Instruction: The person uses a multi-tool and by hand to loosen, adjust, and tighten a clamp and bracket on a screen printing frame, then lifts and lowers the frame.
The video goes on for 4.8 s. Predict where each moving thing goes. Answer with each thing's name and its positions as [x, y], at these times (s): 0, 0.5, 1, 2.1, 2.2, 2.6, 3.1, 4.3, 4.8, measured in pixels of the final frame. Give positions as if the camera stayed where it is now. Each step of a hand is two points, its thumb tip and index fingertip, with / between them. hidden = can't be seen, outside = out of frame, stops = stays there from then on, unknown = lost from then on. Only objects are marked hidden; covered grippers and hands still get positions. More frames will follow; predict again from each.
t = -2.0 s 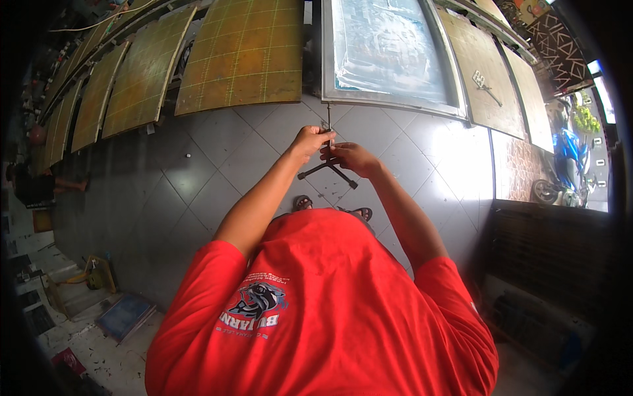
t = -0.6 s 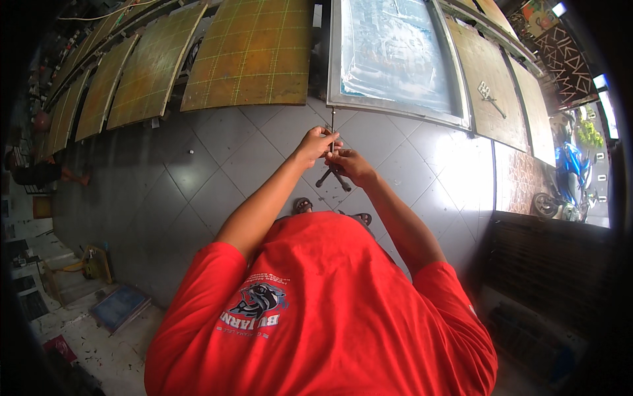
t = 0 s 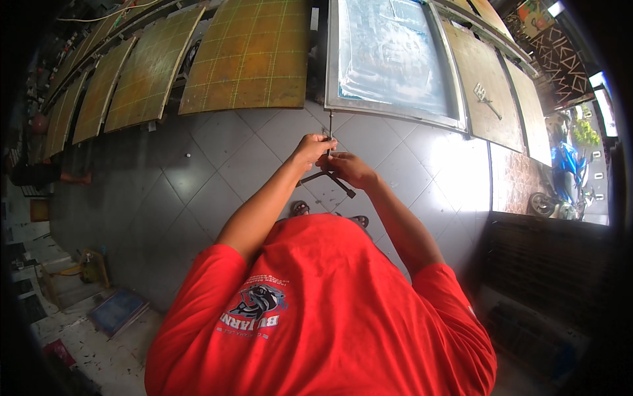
Y-shaped socket wrench: [327, 171] [332, 171] [326, 170] [323, 173] [323, 172] [329, 184] [277, 193] [359, 178] [483, 145]
long metal bolt: [330, 124] [332, 123] [332, 124] [330, 123] [330, 122] [332, 121] [328, 123] [481, 111] [490, 114]
left hand: [335, 142]/[334, 147] [336, 142]/[336, 146] [335, 144]/[330, 150] [330, 148]/[334, 154] [330, 148]/[334, 155] [339, 161]/[337, 169] [284, 169]/[285, 179] [334, 150]/[338, 160] [465, 118]/[464, 127]
right hand: [328, 156]/[321, 161] [328, 159]/[327, 165] [325, 159]/[325, 164] [330, 133]/[323, 136] [330, 133]/[324, 137] [329, 134]/[331, 140] [324, 135]/[331, 142] [483, 119]/[485, 118] [487, 157]/[468, 158]

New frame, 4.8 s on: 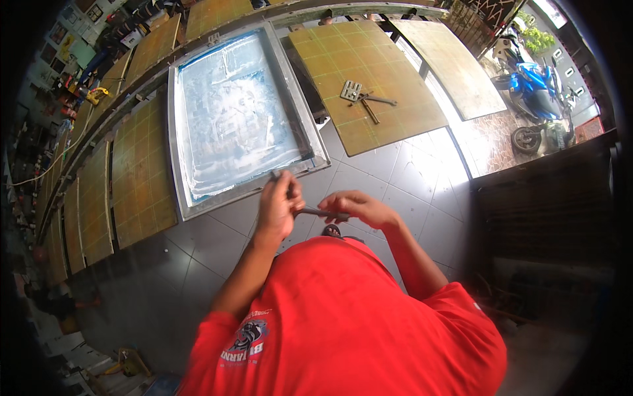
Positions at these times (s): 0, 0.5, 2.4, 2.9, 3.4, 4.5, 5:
Y-shaped socket wrench: [296, 209] [359, 179] [383, 115] stops
aluminium screen printing frame: [240, 116] [240, 116] [176, 115] [135, 159] [211, 72] [229, 122] [225, 114]
left hand: [286, 173]/[289, 183] [338, 194]/[332, 174] [63, 163]/[72, 176] unknown
right hand: [340, 199]/[324, 207] [375, 181]/[373, 191] [260, 170]/[264, 150] [101, 1]/outside outside/[332, 9] [311, 108]/[315, 129] [309, 97]/[310, 121]

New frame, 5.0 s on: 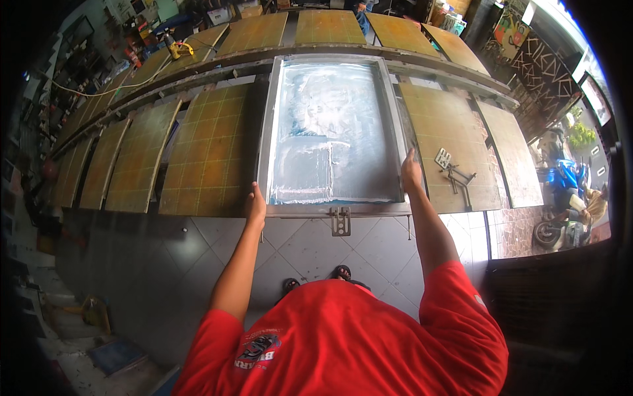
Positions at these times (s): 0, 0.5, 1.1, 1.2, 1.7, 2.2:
left hand: [256, 182]/[258, 193] [261, 179]/[261, 190] [255, 222]/[249, 215] [253, 243]/[248, 237] [251, 320]/[248, 320] [266, 301]/[265, 303]
right hand: [414, 148]/[403, 169] [412, 146]/[406, 163] [453, 197]/[458, 194] [463, 198]/[467, 193] [463, 189]/[461, 186] [471, 183]/[471, 177]

